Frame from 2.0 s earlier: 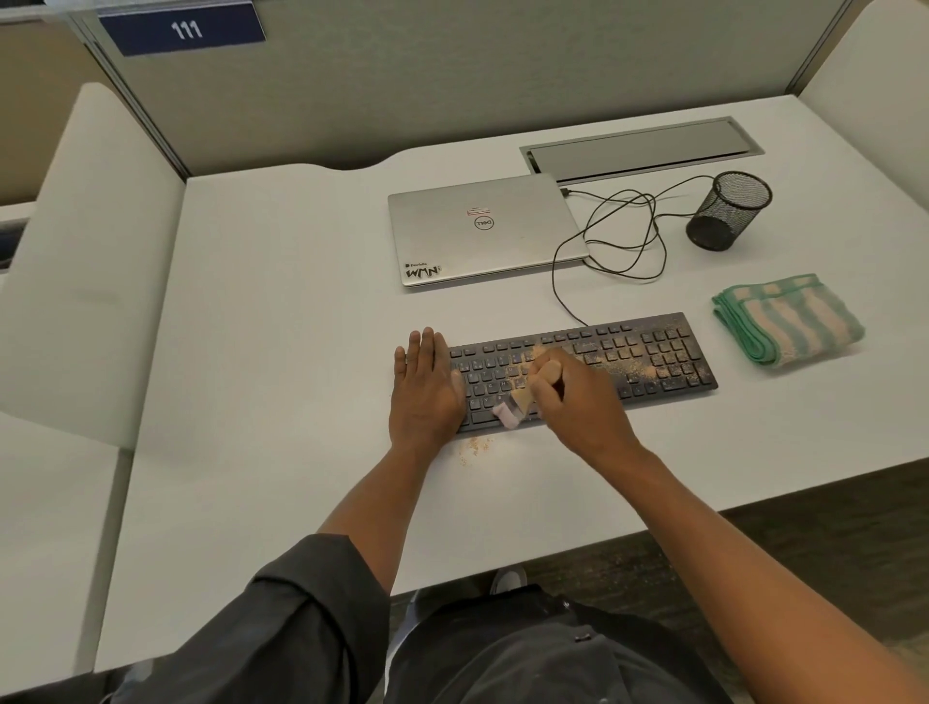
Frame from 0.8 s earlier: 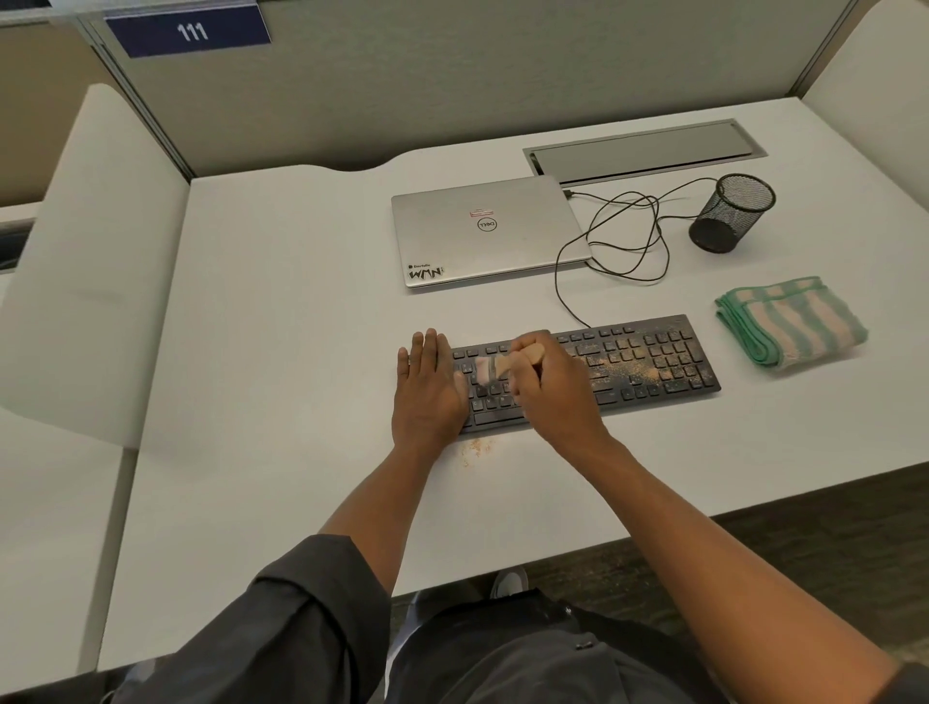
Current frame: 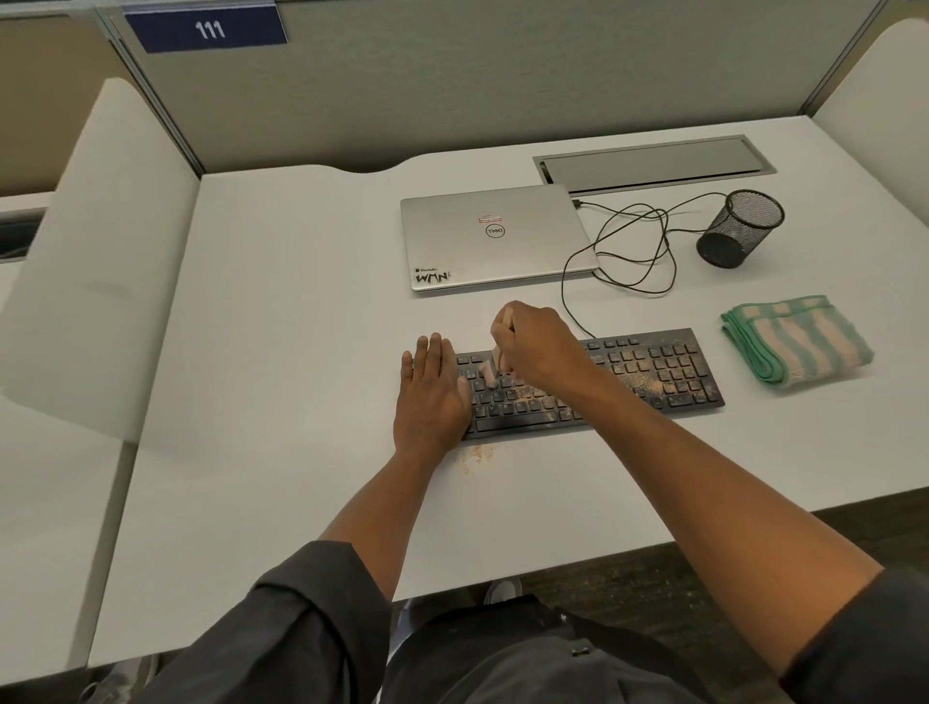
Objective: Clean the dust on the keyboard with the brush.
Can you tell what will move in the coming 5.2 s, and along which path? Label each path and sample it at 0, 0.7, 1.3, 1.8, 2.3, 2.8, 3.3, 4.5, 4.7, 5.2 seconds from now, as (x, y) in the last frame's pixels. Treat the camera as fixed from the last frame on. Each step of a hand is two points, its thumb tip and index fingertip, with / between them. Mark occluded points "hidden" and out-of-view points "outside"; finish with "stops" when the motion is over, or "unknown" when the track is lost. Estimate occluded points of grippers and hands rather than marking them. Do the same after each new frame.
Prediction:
small wooden-handled brush: (496, 356) (502, 387) (497, 373) (503, 377) (520, 384) (523, 399) (575, 397) (557, 392) (526, 392) (513, 395)
right hand: (499, 326)/(498, 344) (504, 350)/(498, 366) (496, 343)/(497, 360) (514, 345)/(509, 357) (525, 343)/(514, 369) (527, 362)/(521, 379) (592, 383)/(583, 393) (564, 381)/(553, 389) (537, 386)/(526, 390) (511, 407)/(508, 408)

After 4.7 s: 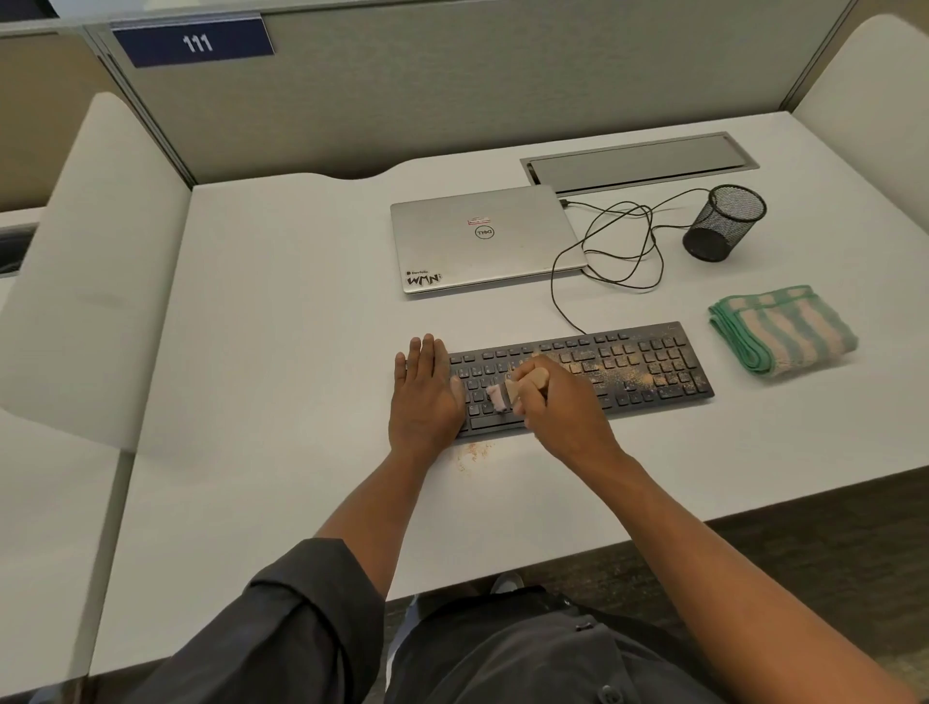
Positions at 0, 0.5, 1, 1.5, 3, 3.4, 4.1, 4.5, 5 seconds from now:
small wooden-handled brush: (517, 388) (505, 391) (504, 400) (502, 396) (517, 378) (515, 385) (531, 370) (531, 368) (527, 353)
right hand: (528, 381)/(517, 386) (503, 403)/(500, 404) (502, 419)/(496, 395) (489, 414)/(499, 389) (517, 393)/(518, 382) (517, 403)/(520, 391) (533, 389)/(536, 383) (536, 376)/(538, 383) (526, 343)/(536, 357)

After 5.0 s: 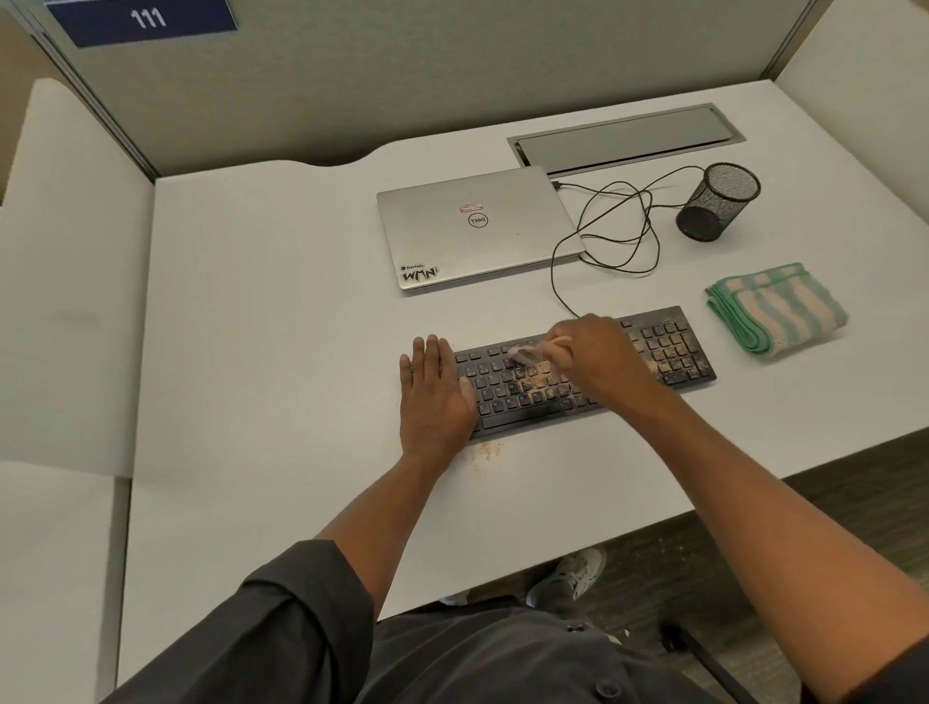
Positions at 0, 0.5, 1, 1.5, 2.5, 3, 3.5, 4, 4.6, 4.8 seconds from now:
small wooden-handled brush: (539, 351) (537, 332) (527, 341) (530, 339) (527, 345) (529, 348) (529, 346) (526, 361) (534, 362) (522, 366)
right hand: (538, 342)/(547, 355) (544, 327)/(538, 328) (528, 323)/(526, 335) (533, 325)/(531, 338) (530, 330)/(529, 341) (529, 344)/(525, 350) (536, 337)/(526, 348) (535, 350)/(524, 359) (540, 348)/(533, 360) (524, 355)/(519, 365)

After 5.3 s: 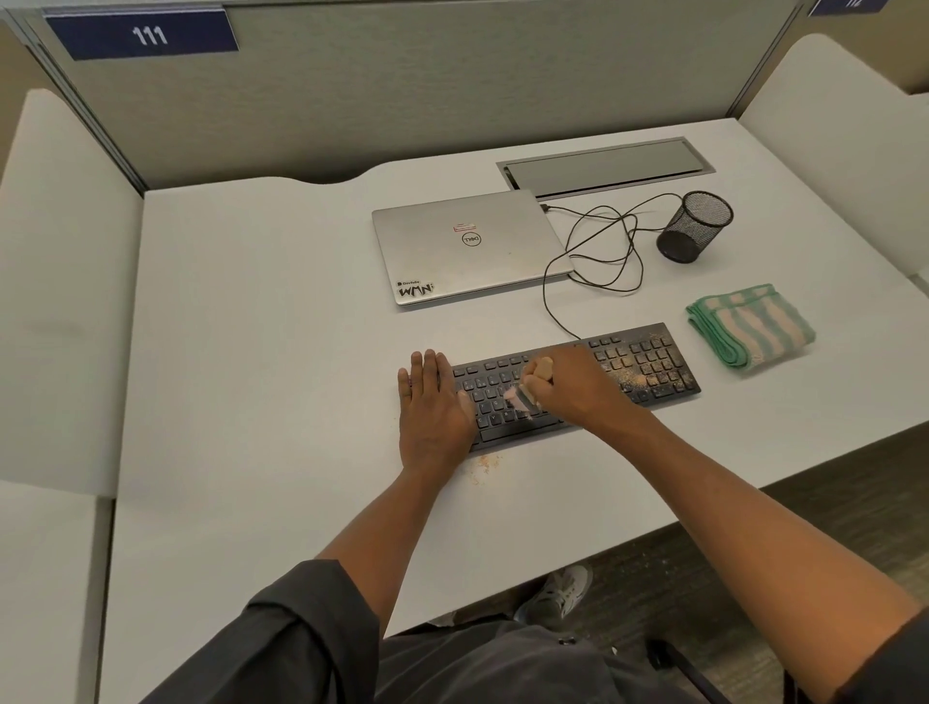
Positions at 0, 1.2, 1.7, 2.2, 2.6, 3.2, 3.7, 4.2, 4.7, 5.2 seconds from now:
small wooden-handled brush: (527, 389) (566, 394) (549, 403) (547, 403) (549, 417) (553, 405) (539, 401) (535, 393) (525, 387) (533, 383)
right hand: (533, 374)/(529, 389) (568, 382)/(558, 391) (557, 399)/(548, 401) (547, 400)/(539, 396) (555, 455)/(544, 427) (555, 446)/(543, 420) (533, 424)/(534, 413) (535, 419)/(529, 404) (529, 409)/(521, 399) (541, 404)/(530, 396)

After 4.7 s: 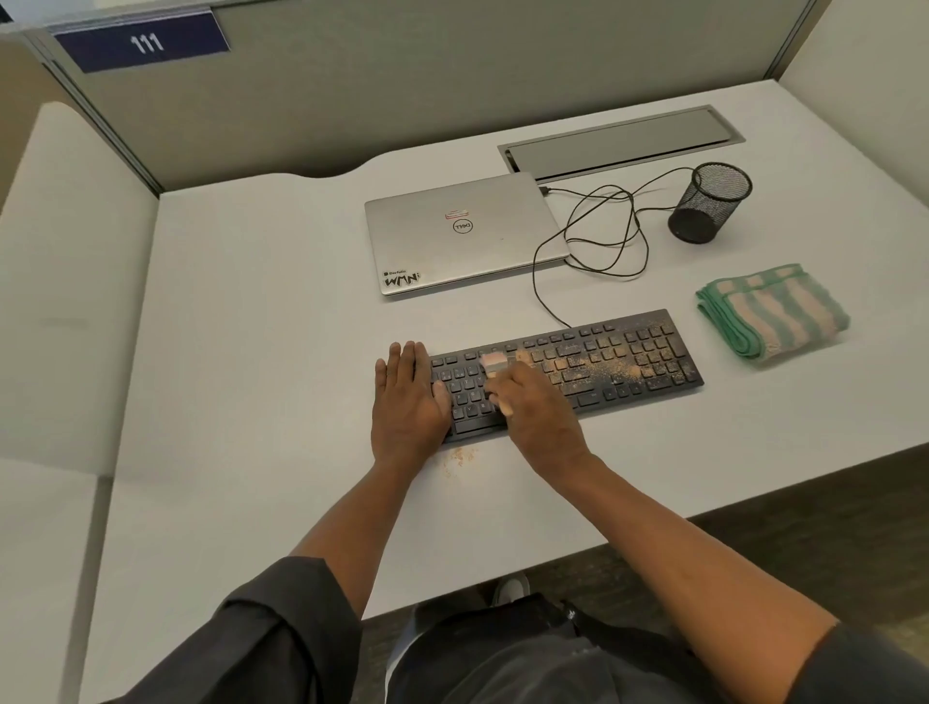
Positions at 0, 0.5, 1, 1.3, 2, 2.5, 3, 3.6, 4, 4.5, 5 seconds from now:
small wooden-handled brush: (498, 377) (508, 373) (526, 362) (545, 325) (530, 335) (543, 338) (541, 333) (512, 340) (508, 341) (508, 362) (494, 351)
right hand: (502, 400)/(493, 389) (517, 396)/(504, 387) (534, 385)/(519, 369) (540, 321)/(545, 315) (528, 329)/(523, 333) (548, 332)/(540, 336) (539, 322)/(539, 330) (518, 320)/(515, 333) (510, 309)/(515, 330) (500, 312)/(511, 336) (492, 311)/(499, 333)

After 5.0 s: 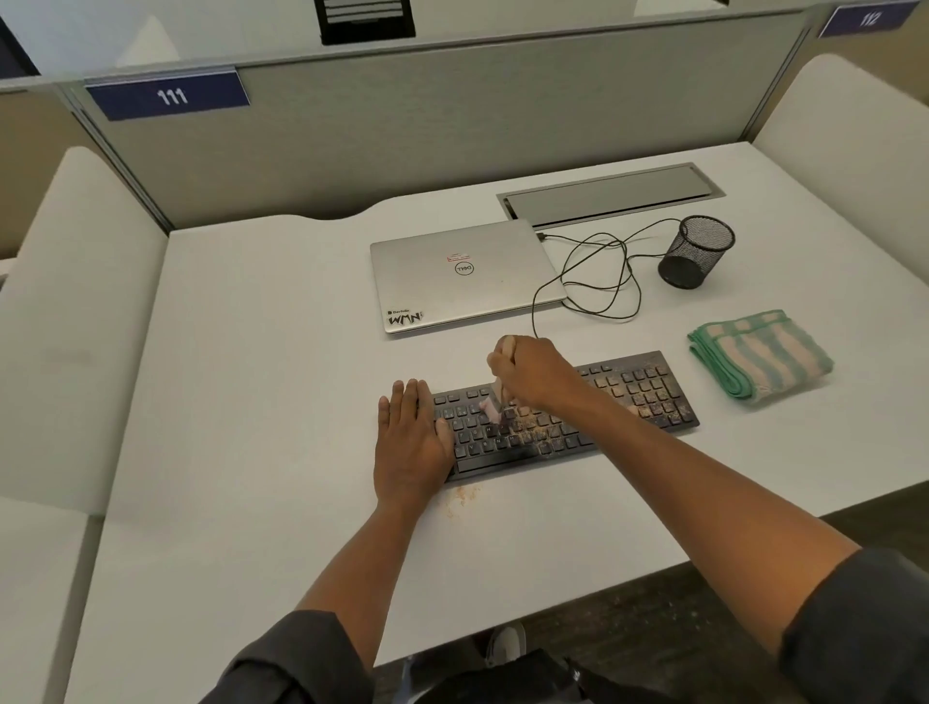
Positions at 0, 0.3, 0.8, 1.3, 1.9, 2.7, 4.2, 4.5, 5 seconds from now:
small wooden-handled brush: (498, 390) (529, 382) (523, 369) (520, 368) (533, 379) (523, 401) (522, 401) (511, 401) (517, 423)
right hand: (495, 352)/(502, 373) (525, 343)/(526, 366) (532, 333)/(529, 355) (529, 333)/(528, 356) (533, 339)/(534, 364) (525, 378)/(527, 391) (542, 404)/(519, 413) (512, 411)/(508, 411) (528, 434)/(514, 418)

